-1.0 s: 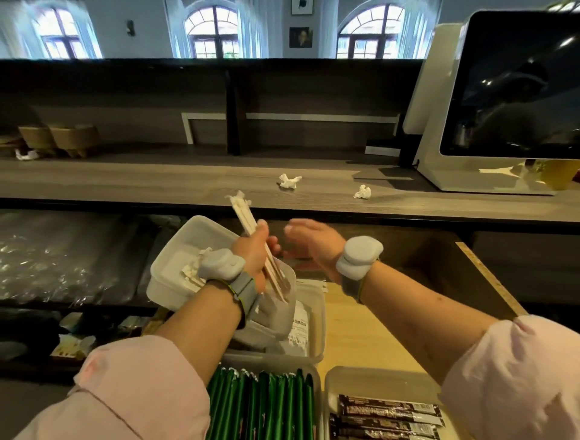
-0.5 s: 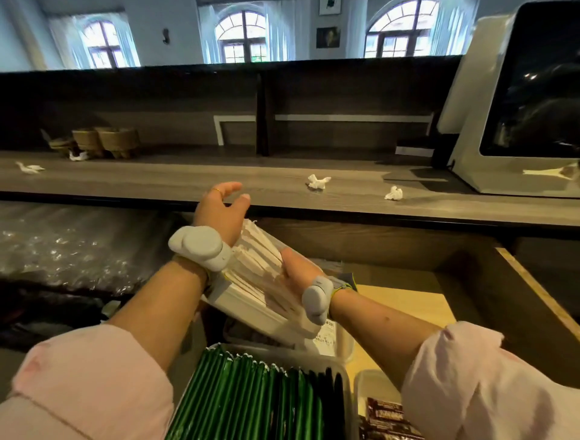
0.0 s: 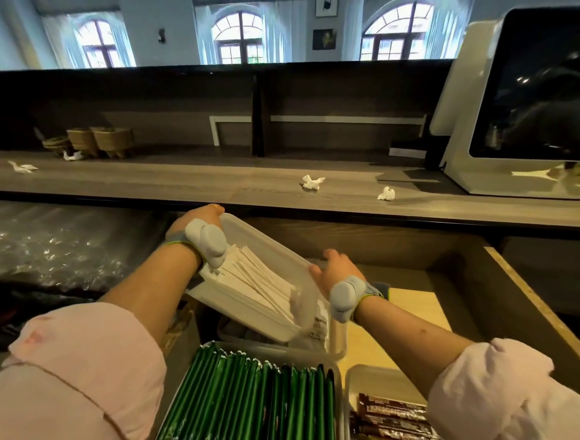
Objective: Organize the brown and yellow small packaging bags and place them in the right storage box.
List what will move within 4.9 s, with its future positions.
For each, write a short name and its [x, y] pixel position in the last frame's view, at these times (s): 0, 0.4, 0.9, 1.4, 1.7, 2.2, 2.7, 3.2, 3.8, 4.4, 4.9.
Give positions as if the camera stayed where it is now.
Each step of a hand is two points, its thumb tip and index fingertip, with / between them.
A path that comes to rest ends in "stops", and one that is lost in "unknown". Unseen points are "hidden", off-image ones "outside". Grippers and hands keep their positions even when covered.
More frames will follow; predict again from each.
translucent plastic box of white sticks: [257, 279] [349, 258] [434, 328] [386, 336] stops
second bunch of white paper-wrapped sticks: hidden hidden [301, 268] [301, 268] [301, 268] [284, 264] [280, 274] [276, 276] [282, 276] [299, 238] [312, 245]
left hand: [217, 234]/[221, 207] [293, 228]/[290, 210] [366, 303]/[367, 288] [300, 297]/[308, 290] [287, 303]/[306, 287] [285, 304]/[306, 283] [284, 303]/[308, 285] [286, 302]/[305, 291] [284, 298]/[306, 287] [305, 287]/[301, 269] [301, 226]/[310, 227]
right hand: [310, 264]/[322, 257] [397, 255]/[402, 255] [479, 321]/[478, 311] [339, 284]/[336, 265] [320, 282]/[313, 265] [308, 281]/[312, 280] [287, 291]/[294, 277] [305, 290]/[299, 277] [307, 282]/[303, 278] [307, 254]/[306, 260] [351, 244]/[321, 269]

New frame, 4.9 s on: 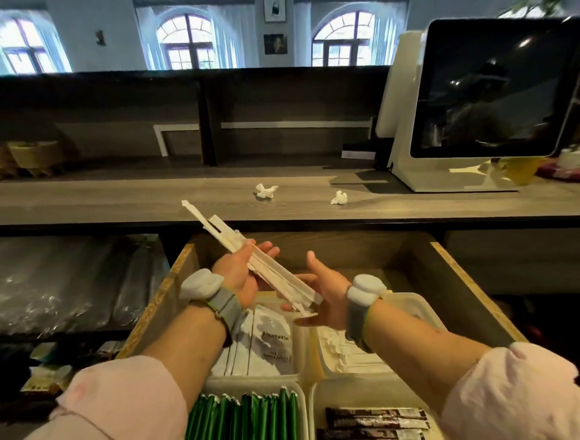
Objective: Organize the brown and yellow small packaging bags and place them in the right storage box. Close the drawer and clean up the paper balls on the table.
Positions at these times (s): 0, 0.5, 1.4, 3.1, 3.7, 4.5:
second bunch of white paper-wrapped sticks: [261, 263] [316, 294] [376, 310] hidden hidden hidden
wooden drawer: [310, 349] [310, 349] [310, 349] [327, 430] [327, 350] [310, 251]
left hand: [253, 240]/[263, 240] [327, 297]/[333, 295] [372, 324]/[376, 327] outside [323, 369]/[319, 361] [296, 238]/[295, 210]
right hand: [306, 254]/[278, 283] [340, 223]/[336, 222] [367, 300]/[354, 273] outside [327, 387]/[322, 317] [316, 235]/[323, 218]

